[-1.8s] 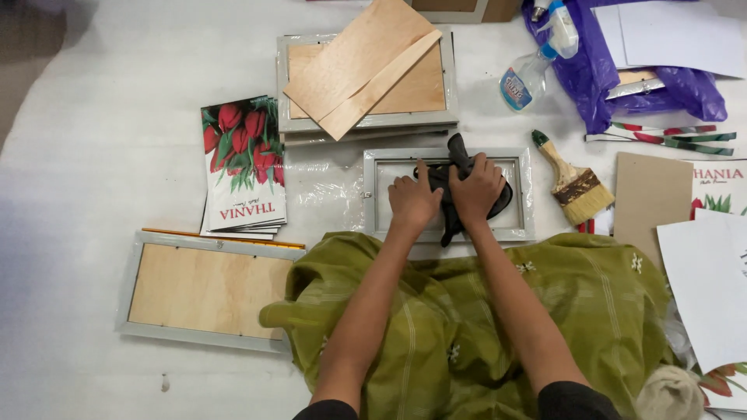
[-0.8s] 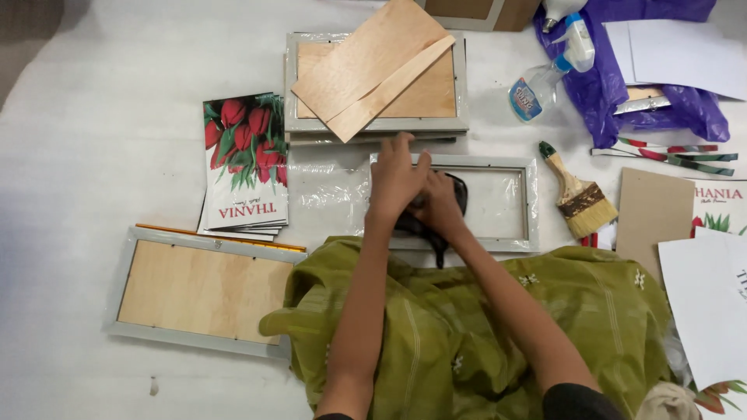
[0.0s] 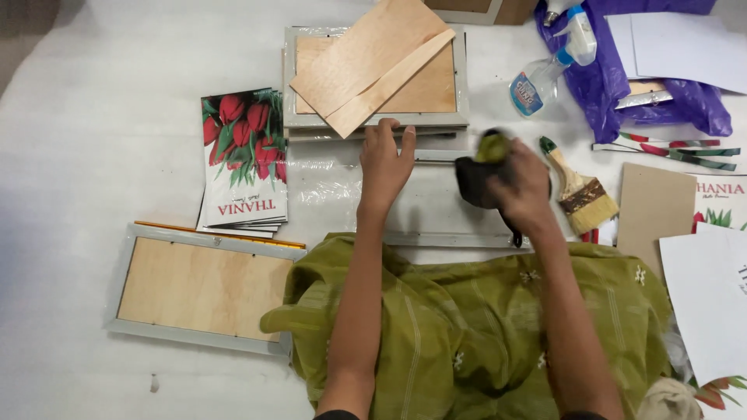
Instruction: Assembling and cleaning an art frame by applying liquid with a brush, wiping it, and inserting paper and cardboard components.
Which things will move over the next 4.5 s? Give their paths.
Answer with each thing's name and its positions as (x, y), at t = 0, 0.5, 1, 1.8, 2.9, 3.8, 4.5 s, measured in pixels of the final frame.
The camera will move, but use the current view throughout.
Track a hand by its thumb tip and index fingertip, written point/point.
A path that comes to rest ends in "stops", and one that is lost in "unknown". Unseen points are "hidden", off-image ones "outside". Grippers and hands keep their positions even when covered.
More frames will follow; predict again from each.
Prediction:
black cloth: (488, 181) (427, 200) (446, 198) (439, 185) (453, 195) (460, 189) (442, 183)
left hand: (413, 129)/(401, 125) (415, 132)/(403, 130) (413, 136)/(406, 145) (407, 135)/(401, 143) (417, 134)/(411, 142) (467, 225)/(467, 190) (433, 198)/(430, 180)
right hand: (509, 179)/(509, 163) (410, 226)/(422, 205) (408, 196)/(423, 190) (405, 174)/(418, 172) (435, 204)/(444, 187) (497, 178)/(489, 164) (500, 176)/(494, 164)

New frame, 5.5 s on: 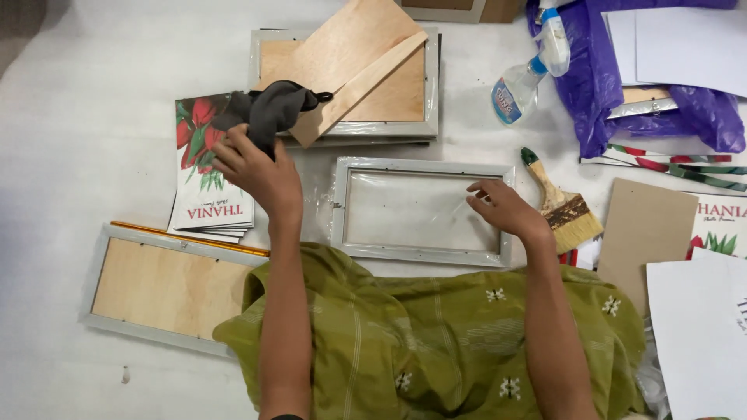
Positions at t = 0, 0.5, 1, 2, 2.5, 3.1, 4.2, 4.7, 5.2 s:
black cloth: (271, 111) (275, 144) stops
THANIA tulip print sheet with plain back: (719, 230) (719, 230) (719, 230) (719, 230) (719, 230) (719, 230) (719, 230) (725, 222) outside
left hand: (274, 139)/(250, 128) (396, 194)/(386, 182) (409, 237)/(406, 208) (413, 268)/(399, 227) (393, 193)/(392, 194) (389, 170)/(383, 194) (437, 188)/(424, 198) (435, 194)/(419, 205) (441, 194)/(425, 204)
right hand: (471, 201)/(469, 191) (427, 220)/(427, 202) (426, 227)/(431, 201) (415, 255)/(419, 227) (443, 199)/(443, 191) (414, 222)/(418, 241) outside outside outside

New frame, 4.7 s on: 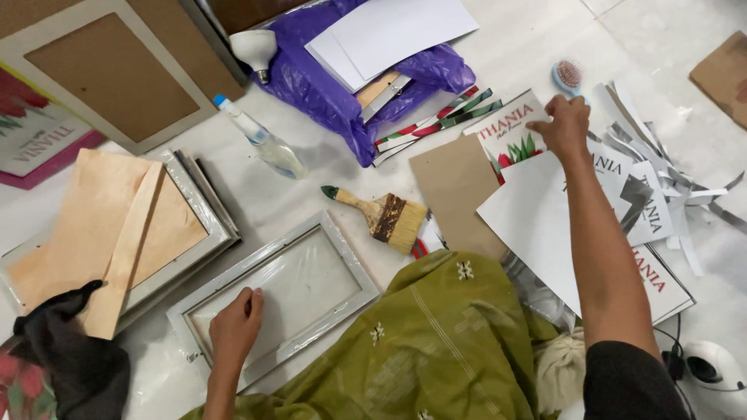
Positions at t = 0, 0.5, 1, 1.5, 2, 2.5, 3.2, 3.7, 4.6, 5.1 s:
THANIA tulip print sheet with plain back: (516, 142) (607, 63) (325, 271) (239, 298) (267, 286) (265, 287) (271, 293) (291, 282) (293, 291) (285, 295)
left hand: (258, 293)/(253, 311) (260, 293)/(255, 308) (210, 302)/(266, 282) (144, 331)/(170, 312) (179, 312)/(195, 301) (182, 309)/(184, 298) (190, 317)/(173, 303) (196, 323)/(188, 307) (226, 331)/(210, 318) (283, 327)/(260, 303)
right hand: (526, 125)/(545, 115) (684, 20)/(685, 24) (319, 333)/(295, 322) (308, 217)/(312, 201) (357, 192)/(319, 202) (307, 235)/(325, 207) (309, 246)/(333, 214) (345, 222)/(349, 202) (331, 257)/(330, 229) (314, 267)/(318, 231)

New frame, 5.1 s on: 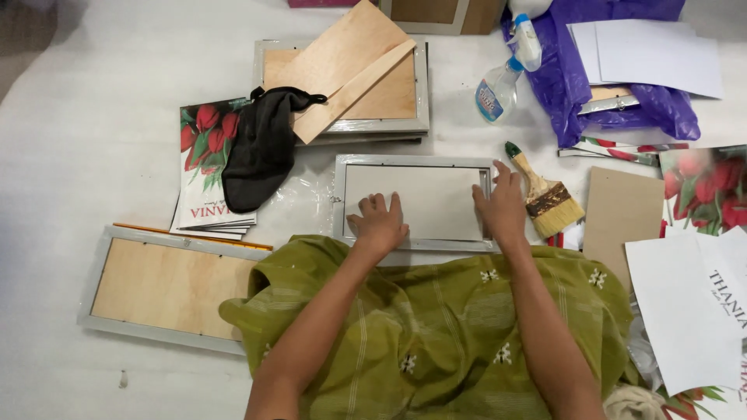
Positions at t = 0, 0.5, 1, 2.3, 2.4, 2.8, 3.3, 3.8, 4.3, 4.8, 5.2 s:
wide wooden paintbrush with green tip: (545, 195) (545, 195) (539, 189) (509, 170) (460, 186) (501, 172) (481, 182) (474, 189) (502, 175) (449, 199) (421, 204)
left hand: (405, 224)/(393, 196) (406, 229)/(398, 191) (407, 226)/(398, 189) (381, 212)/(383, 191) (376, 212)/(379, 190) (382, 212)/(382, 191) (384, 212)/(382, 196) (385, 210)/(380, 200) (384, 209)/(378, 197) (376, 205)/(380, 186) (371, 202)/(380, 182)
right hand: (470, 190)/(489, 165) (423, 222)/(424, 191) (505, 184)/(512, 168) (500, 165)/(504, 160) (464, 181)/(468, 175) (493, 173)/(494, 166) (486, 181)/(487, 173) (482, 202)/(475, 190) (498, 178)/(498, 170) (442, 195)/(447, 201) (429, 214)/(420, 208)

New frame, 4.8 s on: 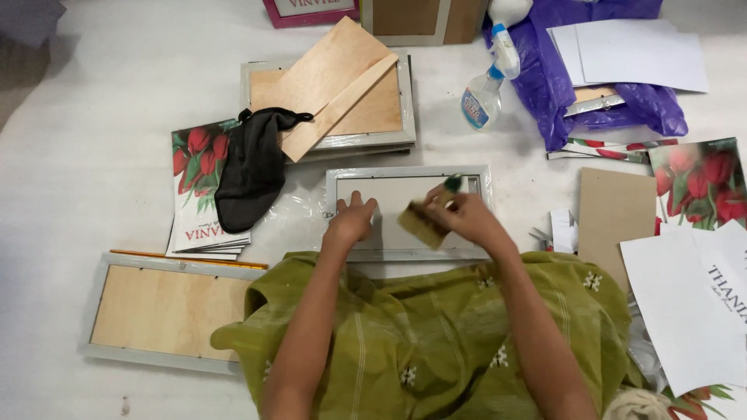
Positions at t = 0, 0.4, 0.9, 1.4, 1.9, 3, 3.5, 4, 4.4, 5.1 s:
wide wooden paintbrush with green tip: (433, 215) (407, 221) (454, 177) (410, 209) (377, 240) (382, 235) (434, 201) (417, 213) (410, 214) (406, 206)
left hand: (365, 222)/(368, 203) (360, 220)/(369, 200) (355, 211)/(362, 190) (351, 207)/(354, 184) (351, 204)/(355, 182) (352, 205)/(364, 191) (365, 216)/(366, 205) (363, 215)/(363, 201) (356, 217)/(362, 203) (326, 160)/(327, 144)
right hand: (426, 211)/(432, 216) (416, 230)/(407, 224) (447, 185)/(444, 187) (407, 208)/(407, 206) (378, 241)/(376, 236) (380, 232)/(385, 232) (426, 196)/(432, 194) (418, 201)/(417, 196) (408, 225)/(416, 219) (412, 224)/(414, 210)

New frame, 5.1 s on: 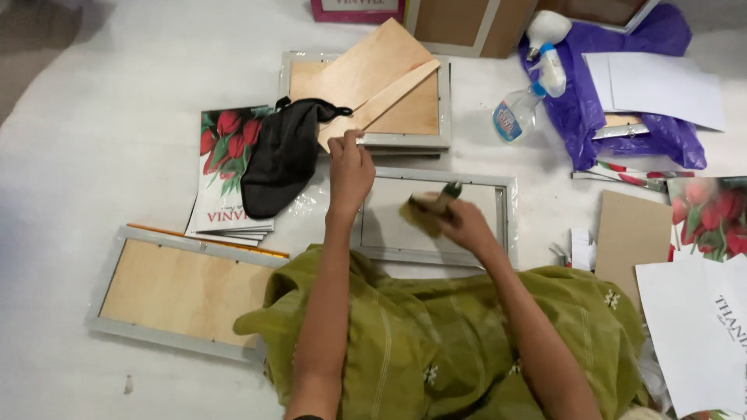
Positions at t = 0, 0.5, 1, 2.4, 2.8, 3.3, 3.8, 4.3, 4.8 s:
wide wooden paintbrush with green tip: (430, 209) (393, 220) (383, 215) (534, 233) (514, 224) (524, 188) (437, 228) (432, 241) (431, 222)
left hand: (362, 154)/(365, 138) (340, 146)/(341, 131) (340, 142)/(339, 130) (374, 145)/(373, 139) (430, 217)/(431, 209) (439, 238)/(437, 217) (396, 195)/(399, 180) (364, 159)/(366, 152) (364, 155)/(365, 149)
right hand: (434, 228)/(436, 214) (406, 232)/(413, 231) (384, 228)/(374, 219) (512, 238)/(521, 243) (502, 225)/(508, 237) (511, 196)/(519, 199) (434, 236)/(437, 230) (439, 252)/(445, 256) (433, 227)/(426, 215)

